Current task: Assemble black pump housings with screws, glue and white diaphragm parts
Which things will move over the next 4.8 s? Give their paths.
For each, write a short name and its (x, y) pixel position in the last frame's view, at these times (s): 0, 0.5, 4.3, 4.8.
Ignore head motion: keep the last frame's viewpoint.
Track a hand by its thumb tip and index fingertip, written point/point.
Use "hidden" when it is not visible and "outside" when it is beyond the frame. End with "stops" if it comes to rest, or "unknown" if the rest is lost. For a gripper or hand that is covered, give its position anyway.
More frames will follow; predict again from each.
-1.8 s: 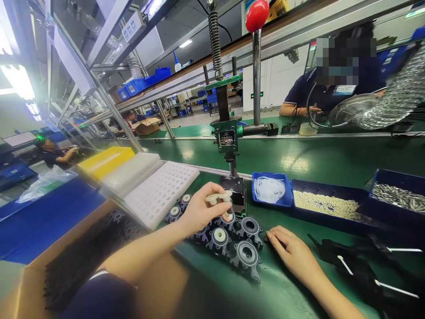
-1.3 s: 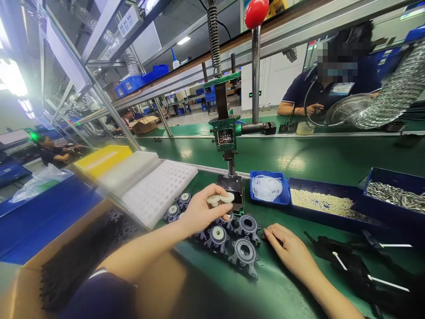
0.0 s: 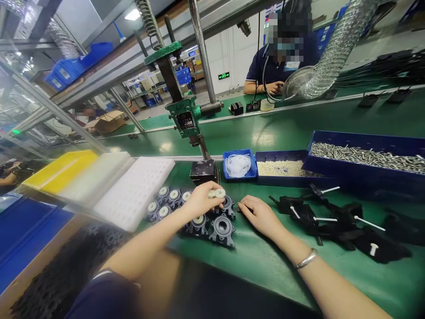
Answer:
empty white perforated foam tray: (136, 190) (136, 190) (108, 134) hidden
white diaphragm disc: (212, 195) (219, 213) hidden hidden
left hand: (226, 200)/(224, 194) (228, 210)/(232, 207) (113, 305)/(115, 307) (102, 303)/(110, 295)
right hand: (238, 202)/(241, 213) (238, 202)/(242, 213) (82, 116)/(85, 114) unknown

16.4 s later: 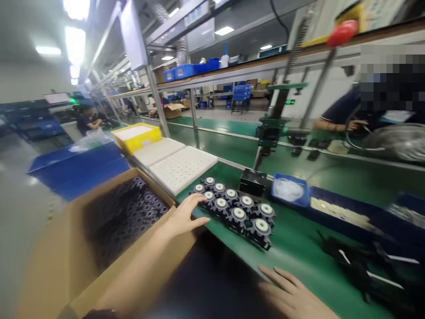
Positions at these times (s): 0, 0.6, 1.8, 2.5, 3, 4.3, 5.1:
left hand: (209, 220)/(209, 200) (213, 216)/(221, 189) (204, 175)/(205, 172) (197, 174)/(204, 170) (197, 172)/(201, 167) (211, 176)/(208, 172) (226, 211)/(237, 194)

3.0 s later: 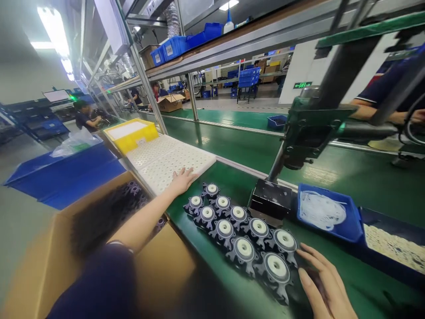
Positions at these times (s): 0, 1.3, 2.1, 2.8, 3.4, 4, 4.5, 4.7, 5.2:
left hand: (194, 181)/(199, 174) (210, 191)/(206, 183) (231, 245)/(245, 219) (238, 252)/(258, 220) (269, 216)/(296, 193) (271, 218)/(294, 193) stops
right hand: (304, 275)/(298, 254) (301, 272)/(299, 253) (259, 286)/(269, 247) (265, 281)/(279, 242) outside outside/(409, 308) outside/(401, 306) outside/(403, 305) outside/(401, 307)

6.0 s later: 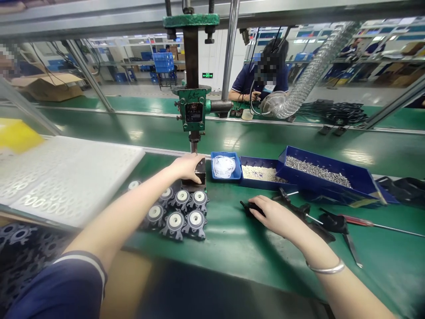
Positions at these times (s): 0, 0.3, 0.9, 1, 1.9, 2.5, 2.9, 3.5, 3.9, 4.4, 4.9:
white diaphragm disc: (196, 219) (196, 219) (196, 219) (196, 219) (228, 231) hidden hidden hidden hidden hidden hidden
black pump housing: (196, 223) (196, 223) (196, 223) (196, 223) (228, 235) (222, 232) (218, 232) (214, 237) (214, 238) (215, 237) (221, 236)
black pump cover with white stem: (254, 209) (252, 214) (245, 211) (247, 211) (250, 208) (233, 220) (235, 229) (234, 230) (234, 229) (234, 229) (229, 233)
left hand: (201, 184)/(205, 158) (201, 184)/(205, 154) (197, 236)/(210, 221) (205, 239)/(217, 225) (235, 259)/(225, 212) (235, 258)/(224, 209) (235, 259)/(224, 208) (234, 257)/(230, 226) (234, 258)/(229, 227) (235, 256)/(230, 227) (230, 251)/(232, 226)
right hand: (252, 208)/(249, 203) (251, 210)/(247, 209) (250, 206)/(247, 206) (255, 203)/(248, 206) (256, 197)/(248, 202) (228, 218)/(234, 218) (227, 228)/(234, 224) (222, 228)/(233, 231) (225, 232)/(234, 234) (226, 231)/(234, 236) (254, 215)/(255, 212)

